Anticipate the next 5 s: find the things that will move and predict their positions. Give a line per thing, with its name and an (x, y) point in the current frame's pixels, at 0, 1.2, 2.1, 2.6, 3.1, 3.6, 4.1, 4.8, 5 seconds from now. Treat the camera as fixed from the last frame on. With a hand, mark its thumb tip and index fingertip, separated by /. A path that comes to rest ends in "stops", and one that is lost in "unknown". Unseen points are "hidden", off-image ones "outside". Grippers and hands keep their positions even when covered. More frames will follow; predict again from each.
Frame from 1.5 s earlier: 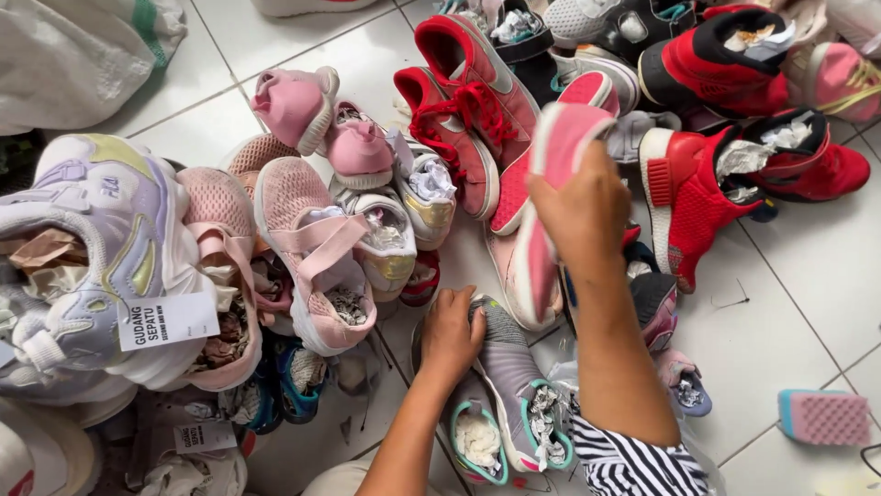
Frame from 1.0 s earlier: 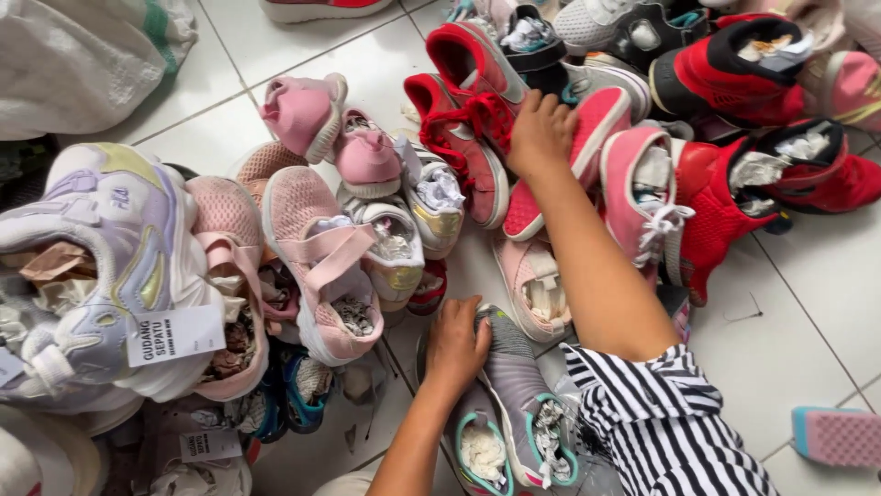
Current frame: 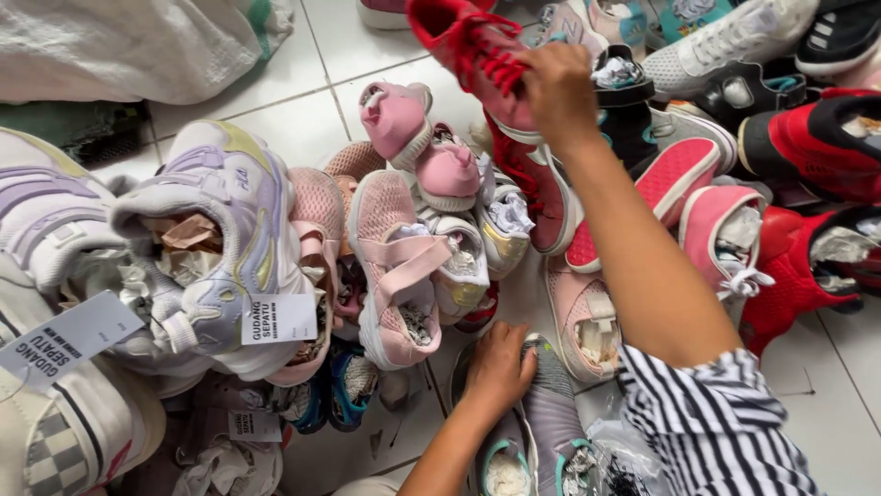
red sneaker with red laces: (478, 58) (410, 64) stops
red sneaker with red laces: (537, 186) (490, 63) (302, 98) (302, 98) hidden hidden hidden hidden hidden
clear plastic bag of tags and fasteners: (626, 455) (626, 455) (626, 455) (626, 455) (626, 455) (626, 440) (620, 441) (623, 421) (617, 416)
left hand: (531, 351)/(527, 327) (533, 356)/(527, 337) (528, 358)/(522, 327) (524, 360)/(518, 330) (537, 463)/(542, 432) outside outside outside outside
right hand: (532, 68)/(519, 57) (543, 81)/(561, 56) (705, 280)/(698, 264) (714, 334)/(753, 288) outside outside outside outside/(708, 491) (649, 485)/(690, 490)

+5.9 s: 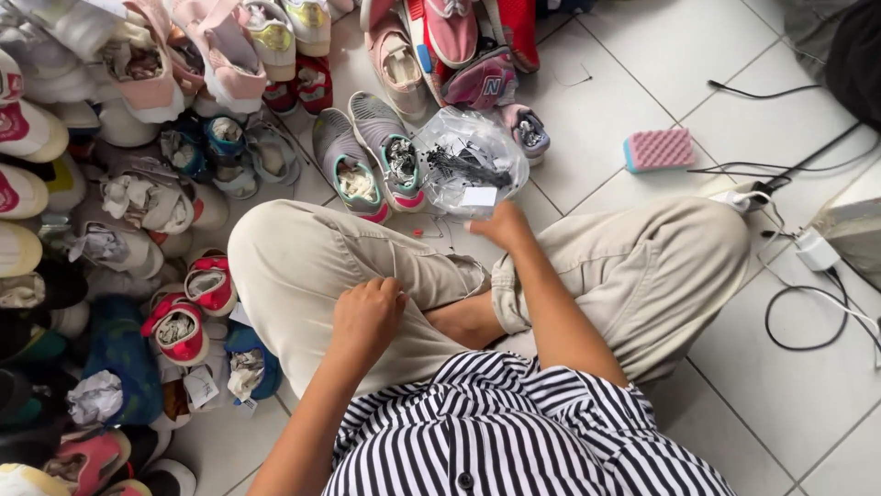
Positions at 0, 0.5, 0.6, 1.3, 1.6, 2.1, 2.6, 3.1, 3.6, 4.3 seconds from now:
clear plastic bag of tags and fasteners: (469, 161) (475, 155) (480, 155) (474, 159) (476, 156) (481, 147) (481, 137) (472, 136) (473, 132) (480, 147)
left hand: (401, 297)/(393, 293) (422, 245)/(422, 248) (418, 242)/(420, 245) (430, 241)/(431, 237) (436, 234)/(436, 225) (468, 203)/(470, 200) (462, 164)/(461, 152) (458, 155)/(457, 156) (445, 144)/(443, 147) (445, 160)/(443, 160)
right hand: (461, 221)/(482, 212) (480, 191)/(482, 208) (490, 185)/(488, 200) (515, 176)/(523, 183) (496, 186)/(497, 168) (507, 142)/(510, 119) (488, 177)/(481, 172) (480, 143)/(476, 144) (473, 159)/(471, 160) (517, 96)/(515, 102)

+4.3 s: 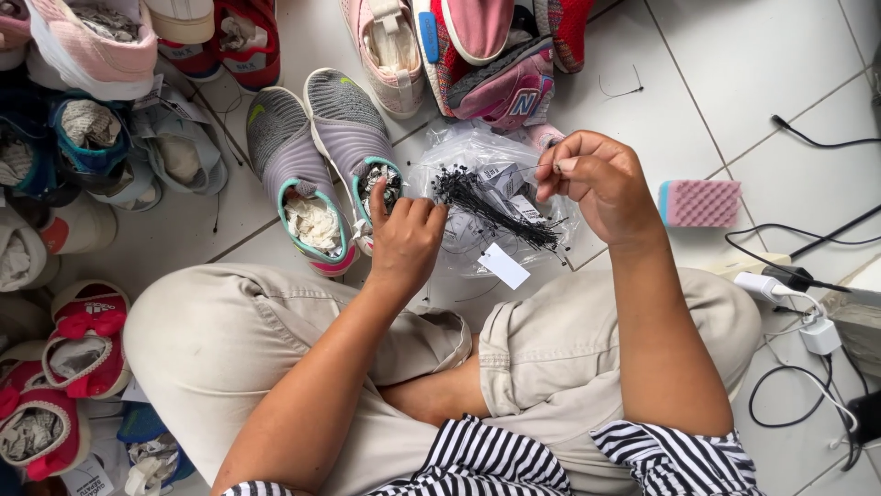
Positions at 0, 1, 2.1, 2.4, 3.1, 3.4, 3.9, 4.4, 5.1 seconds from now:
small white paper tag: hidden hidden (505, 207) (507, 206) (409, 201) (416, 208) (489, 252) (485, 246) (438, 273)
thin black tag fastener: (556, 168) hidden hidden hidden hidden hidden (464, 233) (478, 239) (432, 263)
left hand: (440, 207)/(439, 209) (448, 241)/(467, 214) (473, 237)/(477, 204) (490, 212)/(486, 182) (401, 215)/(394, 180) (403, 218)/(394, 183) (467, 242)/(464, 220) (463, 242)/(466, 227) (415, 285)/(419, 259)
right hand: (563, 165)/(558, 170) (495, 196)/(509, 190) (531, 216)/(523, 201) (523, 235)/(516, 222) (498, 203)/(506, 175) (503, 213)/(506, 187) (483, 205)/(473, 220) (501, 219)/(496, 213) (462, 246)/(448, 240)

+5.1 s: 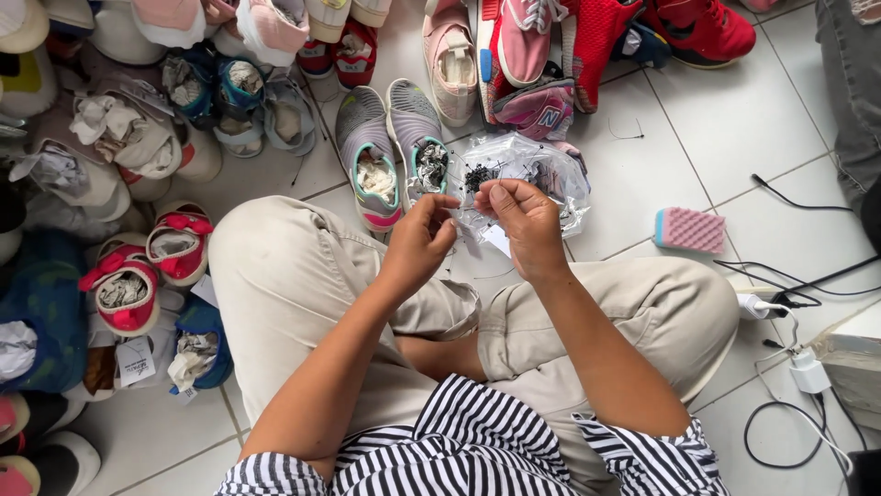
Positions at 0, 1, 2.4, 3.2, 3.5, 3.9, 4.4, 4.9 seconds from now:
small white paper tag: (472, 209) (472, 220) (522, 192) (525, 186) (526, 189) (526, 189) (507, 188) (521, 197)
thin black tag fastener: (468, 204) (487, 202) (539, 172) (548, 165) (547, 165) (547, 162) (543, 164) (539, 167)
left hand: (450, 223)/(456, 205) (445, 200)/(440, 185) (439, 264)/(440, 264) (450, 255)/(449, 260) (497, 276)/(494, 277) (475, 260)/(479, 260) (433, 189)/(406, 177) (439, 193)/(405, 173)
right hand: (495, 186)/(484, 184) (489, 204)/(482, 205) (550, 173)/(548, 169) (560, 164)/(558, 162) (557, 164)/(554, 162) (558, 164)/(554, 159) (538, 163)/(533, 159) (549, 164)/(544, 161)

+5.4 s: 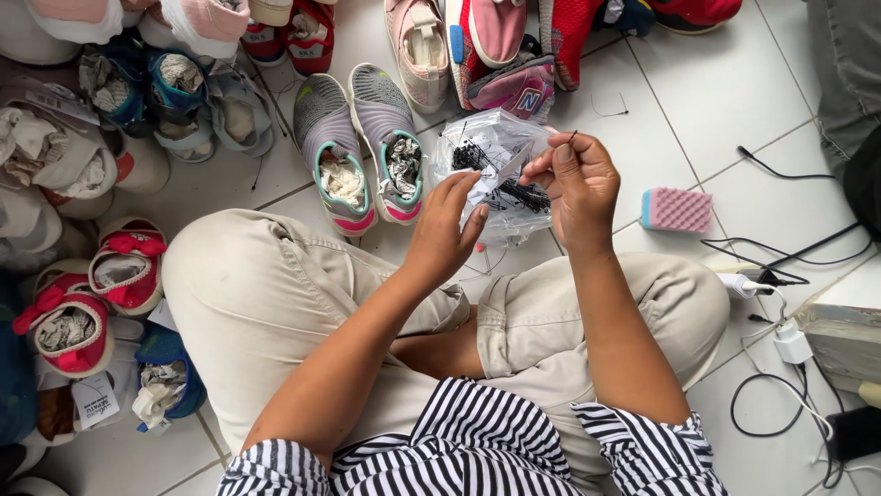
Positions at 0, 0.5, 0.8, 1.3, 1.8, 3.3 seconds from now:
gray slip-on sneaker with teal trim: (387, 141) (387, 141) (387, 141) (387, 141) (387, 141) (400, 277)
thin black tag fastener: (540, 154) (508, 160) (507, 163) (488, 164) (456, 194) hidden
left hand: (484, 208)/(478, 175) (465, 192)/(468, 186) (458, 191)/(451, 188) (470, 212)/(473, 203) (455, 212)/(457, 211) (378, 314)/(382, 296)
right hand: (561, 145)/(551, 143) (536, 160)/(523, 159) (534, 162)/(521, 161) (505, 172)/(497, 172) (465, 191)/(452, 200) (431, 301)/(422, 296)

